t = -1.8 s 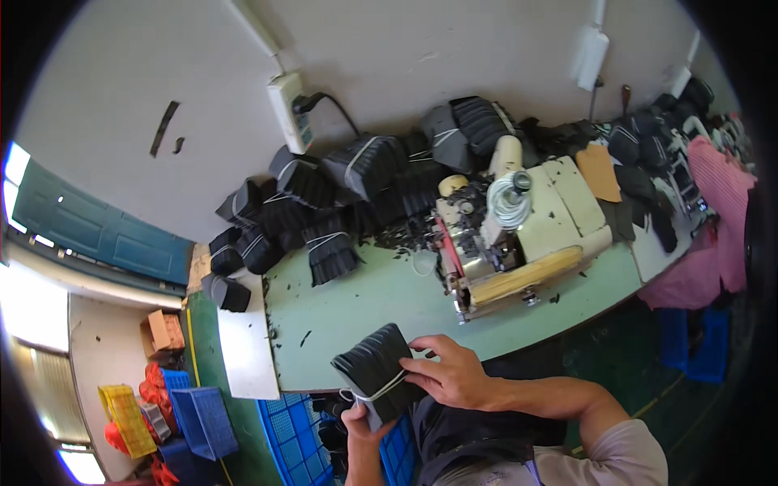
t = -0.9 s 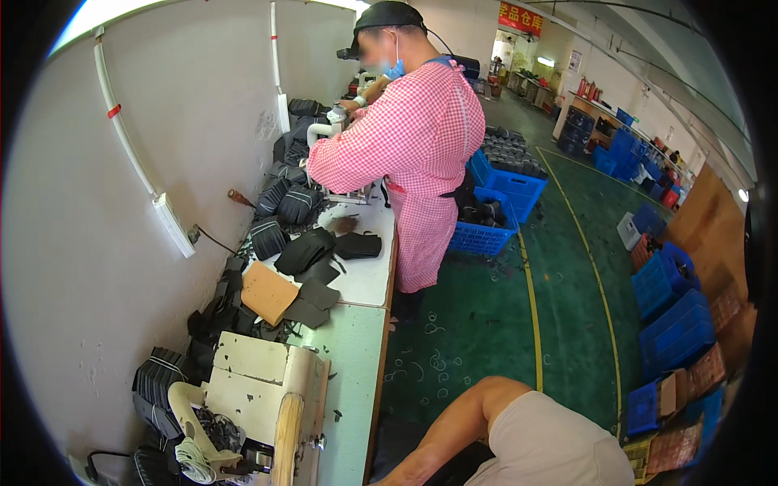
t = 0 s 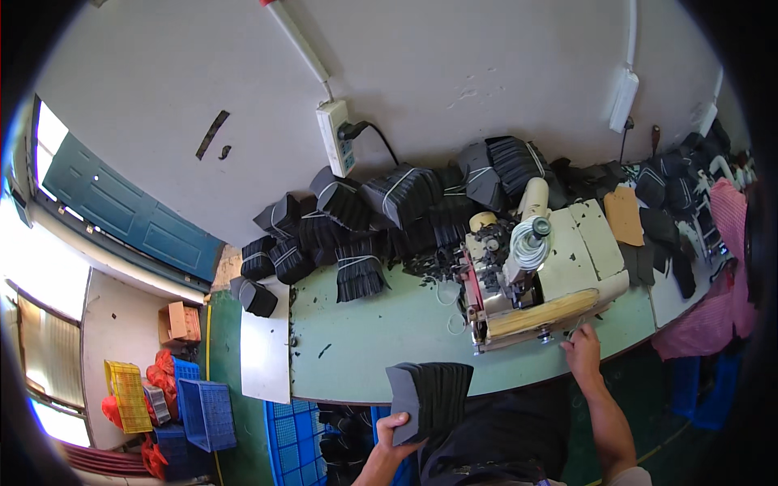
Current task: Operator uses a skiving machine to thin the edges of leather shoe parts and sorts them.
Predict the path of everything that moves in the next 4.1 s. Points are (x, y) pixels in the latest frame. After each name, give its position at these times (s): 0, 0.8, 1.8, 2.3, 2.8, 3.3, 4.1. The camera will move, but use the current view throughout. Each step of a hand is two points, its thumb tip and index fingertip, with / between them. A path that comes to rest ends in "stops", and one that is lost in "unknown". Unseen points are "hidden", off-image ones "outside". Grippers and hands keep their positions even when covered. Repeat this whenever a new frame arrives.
stack of black leather pieces: (429, 399) (414, 361) (377, 364) (361, 376) (357, 376) (357, 376) (369, 376)
black leather piece: hidden hidden (385, 356) (383, 330) stops
black leather piece: hidden hidden hidden hidden (386, 371) (375, 323) (375, 323)
left hand: (399, 418)/(420, 401) (415, 395)/(388, 373) (397, 374)/(347, 349) (379, 386)/(332, 368) (379, 387)/(330, 368) (381, 389)/(332, 371) (381, 385)/(336, 364)
right hand: (568, 347)/(573, 341) (409, 375)/(434, 321) (397, 364)/(401, 358) (381, 367)/(391, 347) (375, 378)/(381, 372) (370, 371)/(380, 359) (403, 342)/(413, 321)

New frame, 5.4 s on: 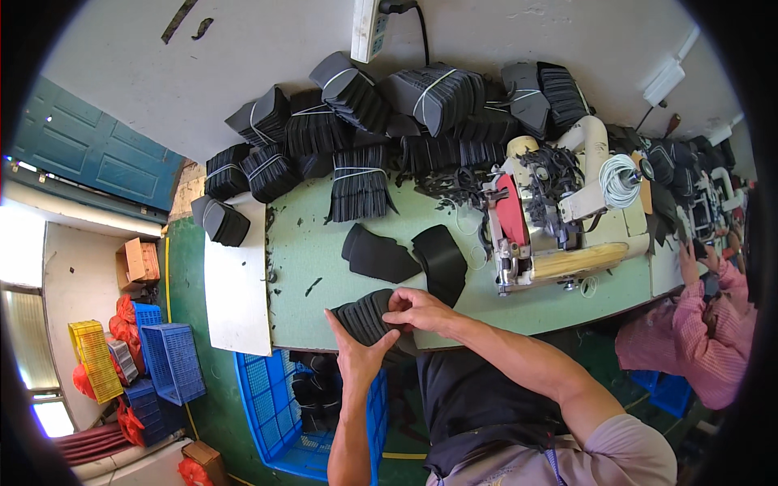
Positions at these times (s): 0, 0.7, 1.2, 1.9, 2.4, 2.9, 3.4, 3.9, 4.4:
black leather piece: hidden hidden hidden hidden hidden hidden hidden (393, 311) (430, 256)
left hand: (394, 335)/(324, 313) (392, 333)/(328, 310) (396, 331)/(328, 311) (368, 332)/(334, 317) (372, 333)/(355, 318) (395, 339)/(357, 317) (404, 330)/(361, 308) (395, 329)/(345, 308) (370, 334)/(322, 316)
right hand: (382, 319)/(393, 313) (396, 318)/(396, 307) (391, 315)/(405, 291) (384, 326)/(379, 305) (366, 325)/(382, 310) (386, 324)/(393, 321) (399, 315)/(395, 312) (403, 315)/(402, 302) (446, 263)/(447, 237)

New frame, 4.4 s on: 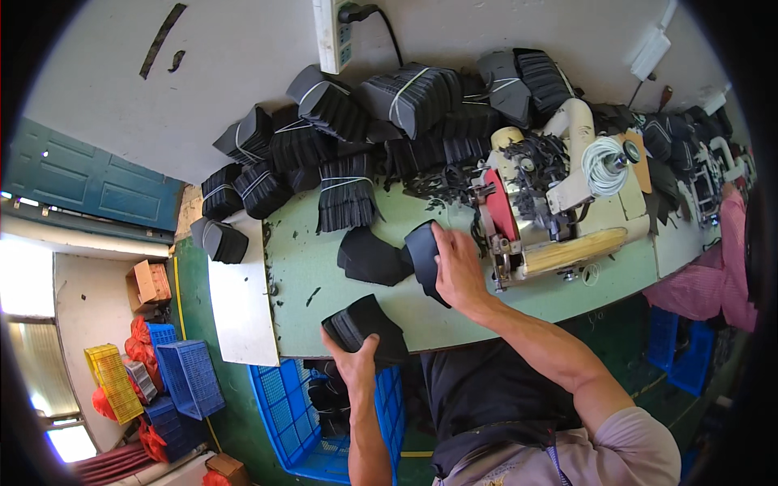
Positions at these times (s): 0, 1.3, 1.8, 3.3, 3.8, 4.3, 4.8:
stack of black leather pieces: (365, 329) (359, 321) (368, 323) (350, 323) (367, 318) (359, 324) (363, 317)
black leather piece: hidden hidden hidden hidden (397, 317) (411, 274) (444, 242)
left hand: (371, 338)/(324, 324) (388, 333)/(338, 321) (391, 338)/(358, 315) (382, 341)/(350, 322) (393, 334)/(362, 314) (367, 335)/(349, 316) (387, 335)/(359, 315)
right hand: (440, 263)/(439, 237) (374, 335)/(389, 318) (391, 328)/(393, 320) (366, 337)/(381, 316) (389, 323)/(390, 319) (423, 270)/(428, 261) (381, 320)/(397, 308)

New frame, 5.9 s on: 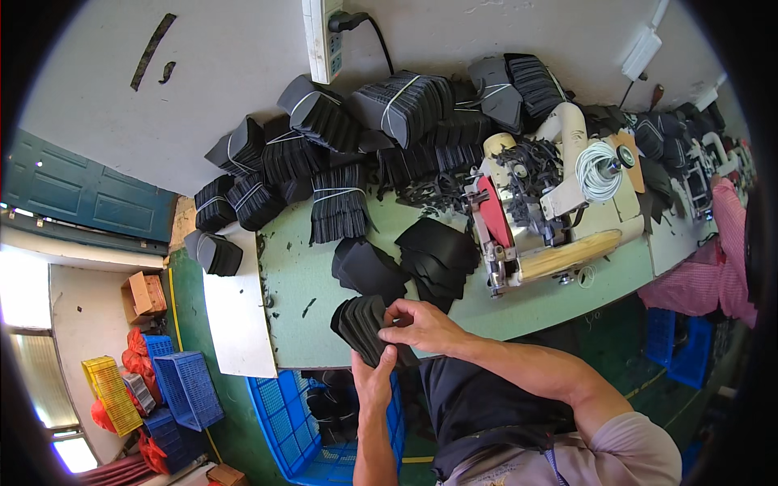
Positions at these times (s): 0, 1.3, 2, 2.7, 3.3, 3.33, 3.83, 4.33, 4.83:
stack of black leather pieces: (366, 328) (360, 324) (350, 327) (350, 324) (350, 328) (352, 327) (360, 323) (349, 327) (361, 332)
black leather piece: hidden hidden hidden (364, 318) (420, 258) (421, 253) (436, 252) stops
left hand: (389, 347)/(371, 330) (381, 340)/(364, 324) (369, 342)/(356, 323) (373, 344)/(356, 329) (356, 339)/(348, 325) (358, 338)/(349, 324) (374, 338)/(371, 326) (365, 342)/(358, 333) (372, 344)/(372, 335)
right hand: (381, 337)/(390, 327) (374, 328)/(390, 313) (366, 328)/(376, 321) (354, 345)/(371, 320) (418, 267)/(426, 250) (417, 265)/(427, 242) (374, 323)/(382, 311) (358, 332)/(378, 306) (384, 325)/(388, 323)

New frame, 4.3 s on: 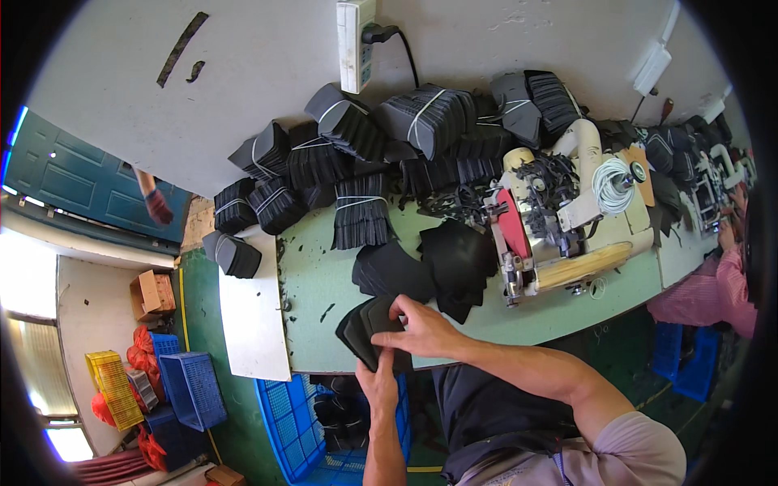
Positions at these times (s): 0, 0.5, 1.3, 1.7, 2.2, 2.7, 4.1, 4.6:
stack of black leather pieces: (368, 332) (379, 337) (384, 329) (396, 330) (378, 334) (375, 327) (382, 278) (395, 288)
left hand: (383, 347)/(376, 339) (389, 349)/(390, 341) (403, 347)/(401, 342) (406, 342)/(410, 331) (394, 349)/(401, 344) (392, 343)/(384, 337) (388, 299)/(358, 290) (398, 310)/(369, 290)
right hand: (378, 337)/(398, 312) (403, 331)/(406, 329) (389, 344)/(408, 316) (399, 332)/(409, 317) (394, 339)/(400, 324) (382, 333)/(395, 306) (398, 295)/(406, 277) (409, 304)/(416, 291)

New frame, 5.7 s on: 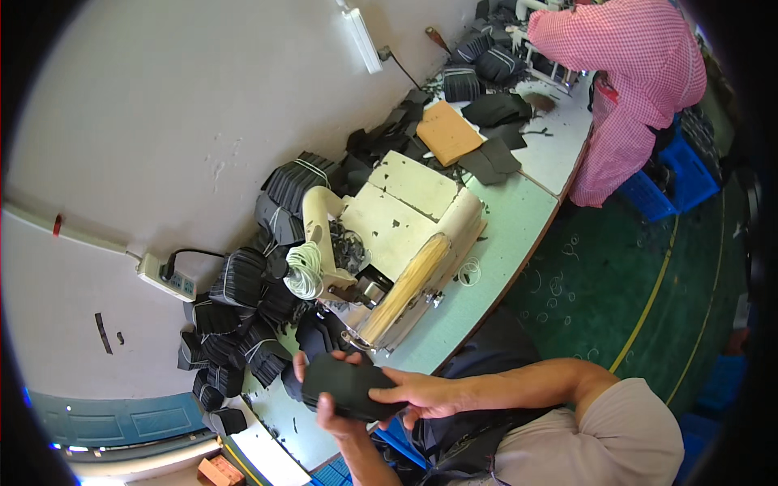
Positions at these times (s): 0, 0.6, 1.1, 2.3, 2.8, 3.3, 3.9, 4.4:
stack of black leather pieces: (349, 388) (362, 376) (371, 367) (384, 333) stops
left hand: (329, 395)/(303, 352) (360, 351)/(352, 324) (353, 340)/(352, 331) (356, 324)/(356, 319) (356, 323)/(354, 319) (359, 319)/(354, 323) (354, 320)/(353, 322) (355, 328)/(350, 326)
right hand: (372, 391)/(364, 388) (351, 376)/(343, 357) (385, 372)/(376, 346) (407, 332)/(402, 316) (407, 335)/(405, 319) stops

